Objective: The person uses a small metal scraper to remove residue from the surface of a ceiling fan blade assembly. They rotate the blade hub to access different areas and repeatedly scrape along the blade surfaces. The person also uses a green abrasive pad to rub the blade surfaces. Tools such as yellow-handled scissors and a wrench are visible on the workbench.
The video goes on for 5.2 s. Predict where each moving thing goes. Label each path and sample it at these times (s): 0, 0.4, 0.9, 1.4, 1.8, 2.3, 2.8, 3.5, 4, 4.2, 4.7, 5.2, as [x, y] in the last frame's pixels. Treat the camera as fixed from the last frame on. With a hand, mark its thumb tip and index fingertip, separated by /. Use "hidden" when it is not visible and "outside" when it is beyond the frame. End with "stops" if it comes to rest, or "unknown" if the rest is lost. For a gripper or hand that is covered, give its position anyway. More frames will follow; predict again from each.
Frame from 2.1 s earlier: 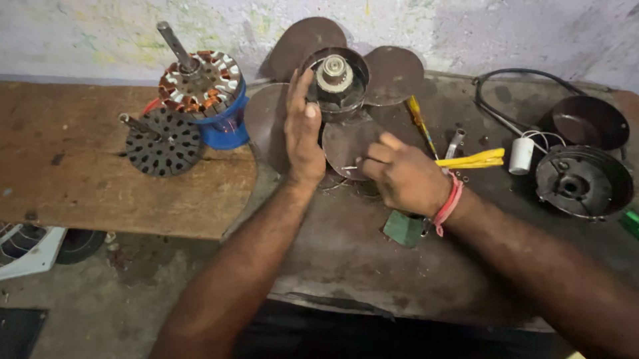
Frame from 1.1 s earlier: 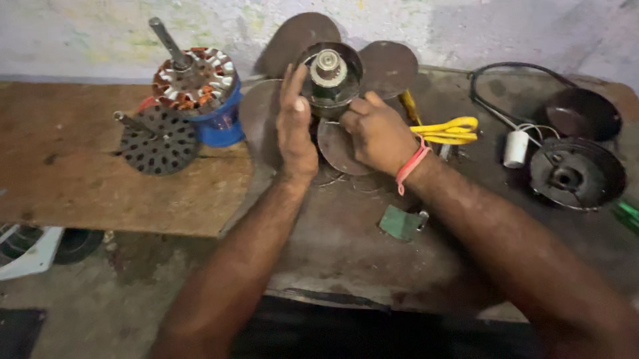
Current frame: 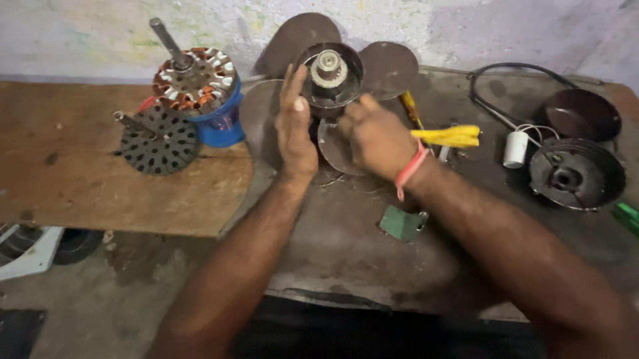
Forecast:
yellow-handled scissors: [410, 134] [413, 138] [415, 157] [412, 135] [439, 149] [371, 140] [259, 170] [269, 168] [262, 164] [269, 172] [247, 150] [270, 177]
left hand: [297, 104]/[301, 71] [298, 103]/[304, 71] [296, 101]/[303, 69] [291, 101]/[300, 71] [279, 97]/[292, 67] [398, 112]/[374, 33] [305, 149]/[306, 136] [323, 162]/[328, 154] [314, 155]/[320, 139] [320, 170]/[326, 156] [304, 147]/[307, 136] [321, 179]/[327, 168]
right hand: [351, 142]/[346, 132] [352, 140]/[342, 132] [358, 177]/[350, 167] [359, 156]/[356, 150] [379, 177]/[367, 172] [372, 71]/[393, 55] [376, 168]/[372, 130] [364, 179]/[359, 119] [365, 177]/[355, 121] [368, 176]/[356, 120] [366, 176]/[353, 121] [372, 175]/[358, 120]

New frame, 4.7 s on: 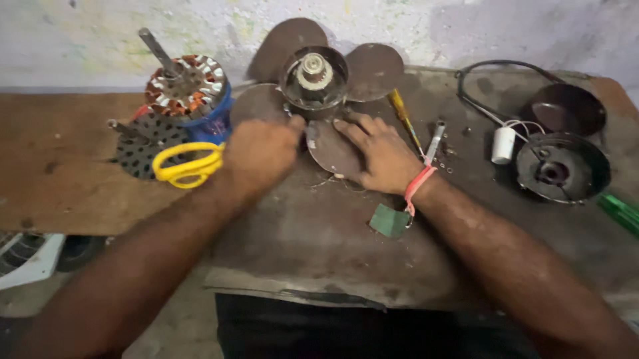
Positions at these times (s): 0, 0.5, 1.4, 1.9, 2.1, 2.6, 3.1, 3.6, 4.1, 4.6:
yellow-handled scissors: [235, 153] [258, 179] [248, 164] [248, 166] [274, 196] [256, 171] [277, 186] [272, 167] [394, 144] [412, 127]
left hand: [290, 149]/[294, 138] [307, 179]/[313, 168] [301, 162]/[306, 152] [300, 151]/[298, 148] [321, 188]/[322, 176] [307, 153]/[307, 146] [323, 183]/[326, 171] [318, 143]/[316, 133] [392, 77]/[394, 78] [325, 74]/[297, 30]
right hand: [352, 175]/[336, 122] [358, 174]/[341, 121] [355, 175]/[340, 121] [362, 174]/[341, 123] [354, 175]/[341, 122] [363, 173]/[342, 122] [358, 175]/[341, 121] [352, 191]/[340, 126] [363, 132]/[395, 78] [370, 134]/[372, 120]

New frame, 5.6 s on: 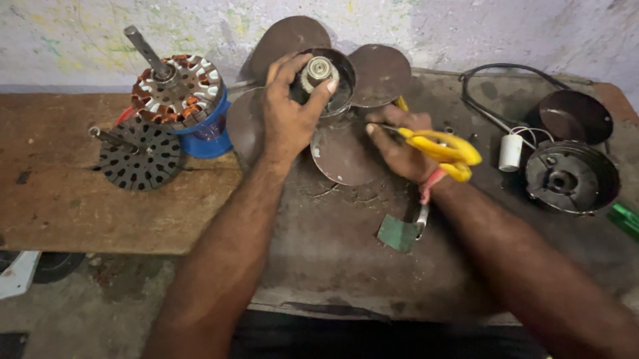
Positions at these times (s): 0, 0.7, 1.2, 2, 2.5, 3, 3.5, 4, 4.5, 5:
yellow-handled scissors: [407, 135] [402, 134] [420, 141] [422, 139] [420, 148] [432, 172] [499, 81] [460, 117] stops
green abrasive pad: [397, 233] [397, 233] [397, 233] [397, 233] [397, 233] [397, 233] [397, 233] [397, 233] [420, 131] [392, 127]
right hand: [368, 130]/[369, 120] [374, 126]/[375, 119] [375, 135]/[378, 131] [382, 136]/[392, 136] [383, 146]/[391, 142] [384, 158]/[395, 157] [472, 96]/[482, 94] [412, 258]/[390, 225] [413, 142]/[412, 139] [375, 136]/[372, 134]

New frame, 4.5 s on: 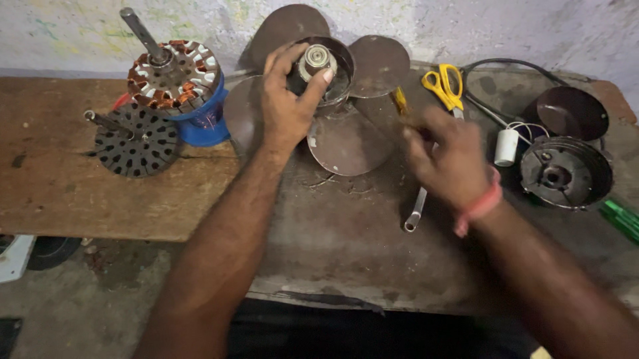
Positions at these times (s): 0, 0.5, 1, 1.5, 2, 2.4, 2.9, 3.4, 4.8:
green abrasive pad: [414, 124] [386, 120] [363, 116] [371, 128] [371, 123] [399, 121] hidden hidden hidden
left hand: [325, 74]/[306, 47] [327, 74]/[306, 44] [325, 75]/[303, 46] [352, 127]/[343, 97] [423, 239]/[432, 204] [422, 219]/[424, 173] [328, 73]/[295, 24] stops
right hand: [409, 133]/[408, 130] [370, 128]/[367, 126] [367, 118]/[364, 116] [382, 116]/[374, 113] [371, 112]/[368, 112] [396, 111]/[401, 104] [357, 139]/[351, 129] [361, 138]/[352, 129] [362, 133]/[358, 128]

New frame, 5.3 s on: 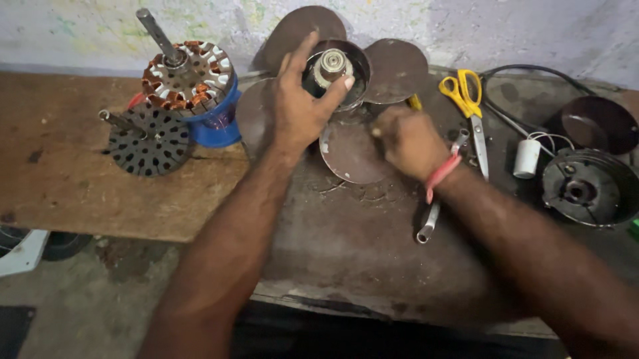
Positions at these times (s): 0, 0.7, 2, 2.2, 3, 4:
right hand: [375, 132]/[374, 128] [379, 137]/[371, 132] [390, 153]/[384, 145] [388, 156]/[384, 149] [371, 150]/[369, 147] [365, 149]/[361, 145]

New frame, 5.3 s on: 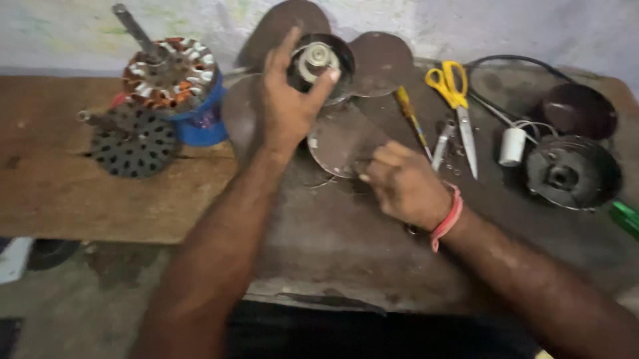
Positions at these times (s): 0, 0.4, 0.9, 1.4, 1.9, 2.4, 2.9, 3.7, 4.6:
right hand: [377, 174]/[380, 172] [385, 167]/[384, 160] [380, 185]/[373, 177] [385, 171]/[383, 167] [375, 183]/[374, 177] [398, 146]/[397, 142] [369, 179]/[370, 176] [368, 163]/[359, 157] [381, 146]/[358, 123]

